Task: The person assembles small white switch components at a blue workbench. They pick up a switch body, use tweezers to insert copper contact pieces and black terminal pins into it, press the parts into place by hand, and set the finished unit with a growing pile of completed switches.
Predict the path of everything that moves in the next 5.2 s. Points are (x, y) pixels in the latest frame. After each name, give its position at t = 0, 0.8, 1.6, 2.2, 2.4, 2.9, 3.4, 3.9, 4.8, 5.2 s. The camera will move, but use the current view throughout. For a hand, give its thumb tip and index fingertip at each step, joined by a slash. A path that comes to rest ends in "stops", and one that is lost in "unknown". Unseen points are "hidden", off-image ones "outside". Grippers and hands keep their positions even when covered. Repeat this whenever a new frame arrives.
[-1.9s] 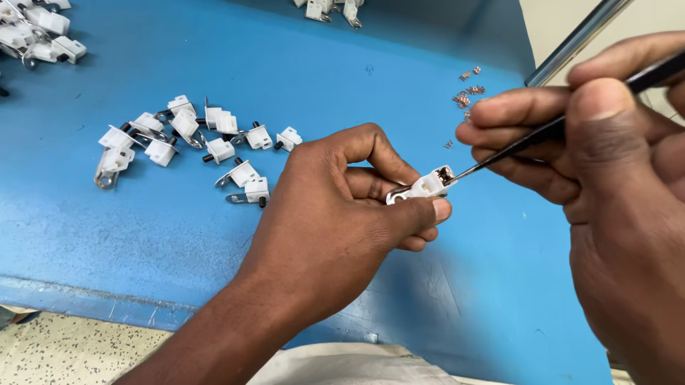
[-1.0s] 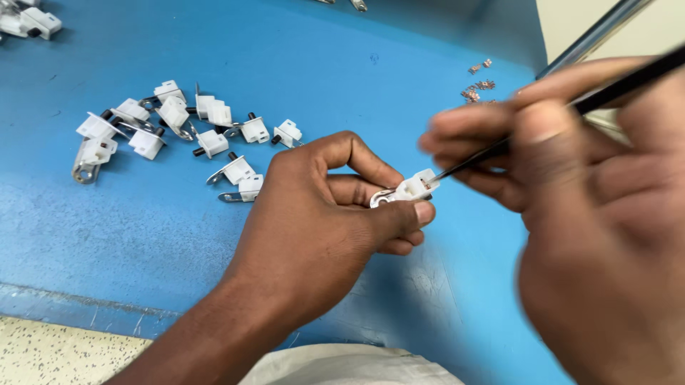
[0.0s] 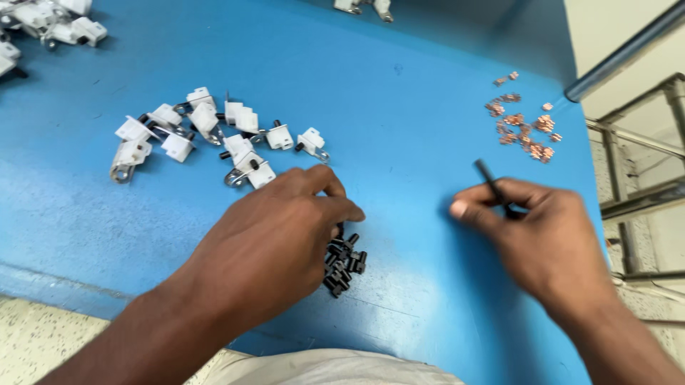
black tweezers: (497, 190) (521, 224) (517, 184) (481, 204) (479, 212) (486, 191) (584, 164) (564, 221) (549, 189) (585, 177)
white switch body with metal tab: hidden hidden hidden hidden hidden (421, 58) (450, 169) (443, 180) (447, 186) (460, 178)
small black plastic pin: hidden (414, 203) (432, 199) hidden hidden hidden (462, 163) (442, 167) (455, 172) (454, 169)
small copper contact: hidden (450, 215) hidden hidden hidden hidden hidden hidden hidden (454, 169)
left hand: (314, 234)/(352, 213) (405, 213)/(410, 207) (418, 205)/(422, 199) (375, 45)/(364, 34) (359, 54)/(347, 44) (428, 72)/(406, 56) (471, 183)/(448, 174) (460, 199)/(428, 192) (470, 211)/(447, 198) (465, 200)/(445, 185)
right hand: (458, 211)/(465, 210) (470, 221)/(455, 224) (456, 191)/(455, 186) (443, 214)/(450, 213) (444, 219)/(447, 221) (440, 197)/(443, 197) (492, 164)/(495, 166) (533, 187)/(514, 201) (474, 194)/(475, 181) (614, 105)/(564, 122)

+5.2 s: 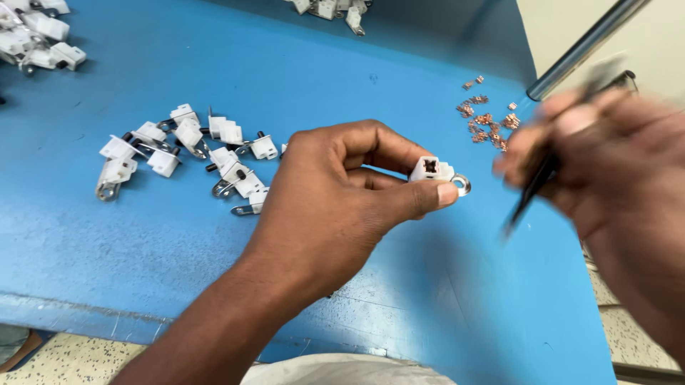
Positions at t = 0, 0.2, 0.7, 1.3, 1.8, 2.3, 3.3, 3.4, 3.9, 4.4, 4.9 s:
black tweezers: (548, 166) (560, 102) (537, 117) (523, 96) (503, 119) (428, 132) (501, 252) (497, 257) (501, 263) (561, 237) (564, 233)
white switch body with metal tab: (437, 174) (444, 180) (431, 184) (296, 151) (233, 143) (255, 142) stops
small black plastic pin: hidden hidden hidden hidden hidden hidden hidden hidden (361, 261) (434, 213) (439, 218)
left hand: (442, 194)/(424, 182) (461, 196)/(443, 187) (457, 193)/(434, 189) (309, 160)/(293, 151) (250, 149)/(238, 138) (353, 49)/(342, 47) (352, 200)/(351, 169) (339, 245)/(341, 220) (371, 283)/(369, 273) (422, 220)/(426, 228) (422, 223)/(427, 233)
right hand: (565, 100)/(526, 118) (669, 30)/(561, 66) (545, 56)/(479, 104) (510, 112)/(497, 109) (478, 133)/(467, 129) (398, 157)/(400, 152) (452, 259)/(458, 256) (452, 263)/(456, 257) (449, 268)/(456, 249) (467, 233)/(481, 206) (470, 243)/(478, 216)

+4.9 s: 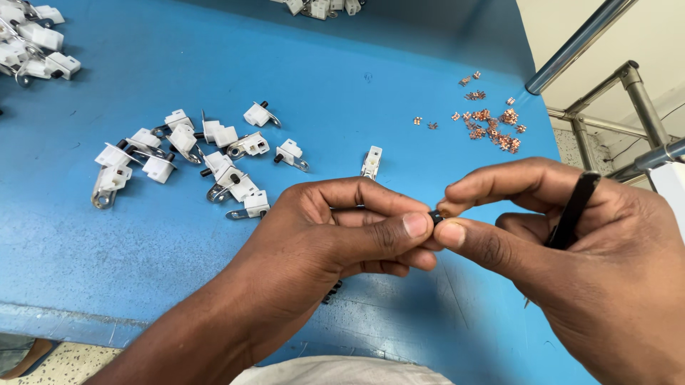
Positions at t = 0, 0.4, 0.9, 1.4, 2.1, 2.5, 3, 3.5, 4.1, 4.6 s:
black tweezers: (564, 229) (556, 227) (529, 234) (573, 212) (540, 212) (568, 144) (568, 174) (446, 98) (490, 231) (492, 228)
white switch body with metal tab: (370, 163) (370, 163) (397, 175) (435, 220) (435, 217) (443, 212) (388, 203) (327, 171) (270, 142) (270, 142)
small black plastic pin: (436, 217) (462, 221) (457, 233) (454, 201) (445, 203) (456, 201) hidden hidden hidden hidden
small black plastic pin: hidden hidden hidden hidden hidden hidden hidden hidden (352, 259) (351, 227)
small copper contact: (432, 125) (432, 125) (432, 125) (432, 125) (432, 125) (432, 125) (432, 125) (429, 172) (425, 227) (413, 234)
left hand: (417, 223)/(423, 233) (404, 213)/(388, 193) (402, 191)/(399, 169) (456, 243)/(445, 217) (453, 245)/(442, 211) (461, 247)/(451, 213) (400, 224)/(398, 196) (291, 184)/(321, 162) (351, 278)/(354, 262) (372, 210)/(360, 204)
right hand: (468, 241)/(477, 213) (473, 237)/(485, 225) (462, 243)/(473, 229) (476, 221)/(479, 191) (540, 181)/(519, 189) (637, 91)/(590, 82) (626, 136)/(610, 121) (427, 117)/(433, 113) (437, 244)/(437, 240) (433, 241)/(436, 234)

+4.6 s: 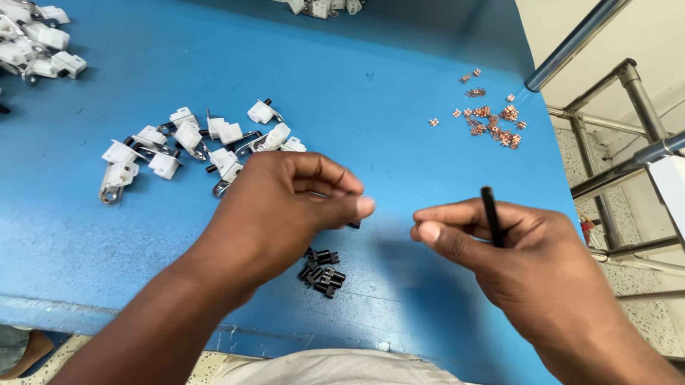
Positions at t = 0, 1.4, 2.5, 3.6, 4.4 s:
black tweezers: (493, 222) (532, 204) (522, 201) (491, 229) (475, 239)
small black plastic pin: (354, 222) (429, 187) (428, 190) hidden hidden
small copper contact: (416, 228) (437, 190) hidden hidden hidden
cluster of white switches with black pins: (196, 150) (196, 150) (196, 150) (140, 143) (167, 133)
left hand: (376, 205)/(363, 199) (403, 190)/(413, 189) (401, 191)/(418, 197) (240, 126)/(235, 111) (336, 43)/(320, 36)
right hand: (435, 236)/(438, 230) (467, 189)/(452, 193) (451, 201)/(443, 194) (453, 216)/(457, 201) (444, 226)/(450, 214)

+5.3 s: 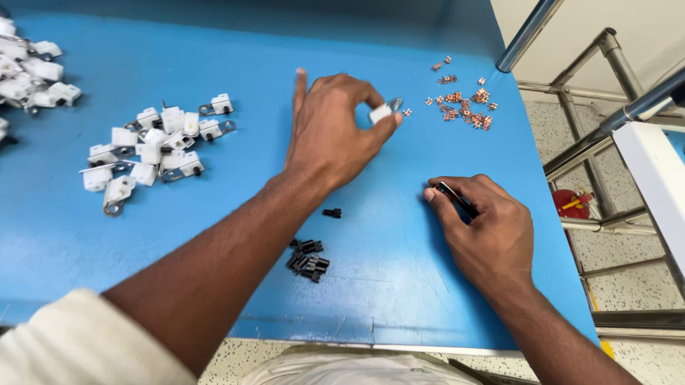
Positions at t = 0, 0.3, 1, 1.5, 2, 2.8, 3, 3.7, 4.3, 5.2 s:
black tweezers: (458, 201) (454, 196) (540, 173) (548, 155) (537, 152) (519, 158) (506, 153) (420, 95) (437, 106) (519, 158)
white switch body with metal tab: (383, 111) (397, 173) (449, 212) (450, 189) (453, 211) (467, 211) (443, 215) (229, 193) stops
small black plastic pin: hidden hidden (457, 175) (452, 185) (445, 198) hidden hidden hidden hidden hidden
small black plastic pin: (332, 213) hidden hidden hidden hidden hidden hidden (330, 209) (408, 215) (451, 201)
small copper contact: (407, 111) (407, 111) (407, 111) (407, 111) (407, 111) (407, 111) (407, 111) hidden hidden (453, 192)
left hand: (394, 121)/(377, 120) (390, 140)/(390, 161) (469, 216)/(450, 211) (467, 188)/(452, 178) (477, 221)/(461, 212) (500, 202)/(473, 198) (460, 216)/(428, 204) (335, 219)/(329, 196) (410, 228)/(405, 227) (452, 227)/(449, 212)
right hand: (429, 197)/(433, 187) (424, 194)/(431, 181) (467, 162)/(458, 164) (456, 176)/(462, 157) (530, 124)/(512, 117) (456, 116)/(434, 112) (465, 154)/(452, 148) (408, 122)/(420, 122) (422, 130)/(426, 122) (465, 177)/(462, 182)

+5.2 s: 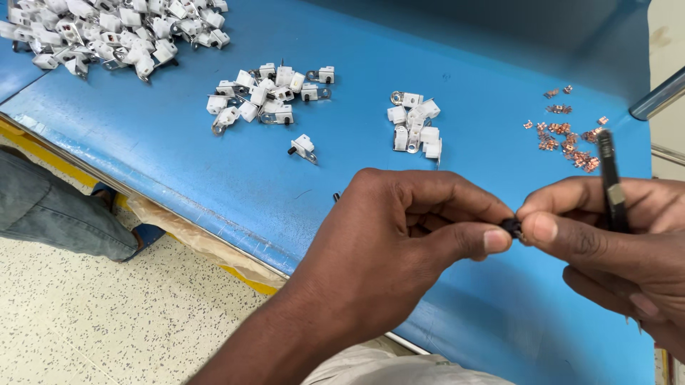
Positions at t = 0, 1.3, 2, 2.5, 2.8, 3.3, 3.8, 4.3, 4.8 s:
black tweezers: (618, 214) (559, 241) (577, 238) (594, 245) (595, 242) (639, 239) (636, 246) (656, 218) (649, 172)
white switch body with metal tab: (429, 135) (433, 144) (443, 216) (437, 222) (436, 221) (515, 228) (510, 244) (524, 249) (353, 161)
small black plastic pin: (513, 227) (511, 237) (519, 238) (518, 242) (517, 241) (521, 241) (526, 241) hidden hidden
left hand: (500, 241)/(503, 230) (444, 172)/(439, 151) (432, 216)/(466, 195) (451, 245)/(460, 216) (448, 244)/(441, 224) (524, 237)/(508, 224) (531, 267)/(507, 255) (544, 272)/(521, 256) (361, 180)/(362, 154)
right hand: (541, 214)/(536, 221) (519, 246)/(529, 246) (534, 248)/(544, 241) (537, 246)/(547, 250) (533, 241)/(543, 244) (549, 231)/(553, 225) (632, 210)/(612, 219) (663, 182)/(611, 187) (628, 186)/(619, 180)

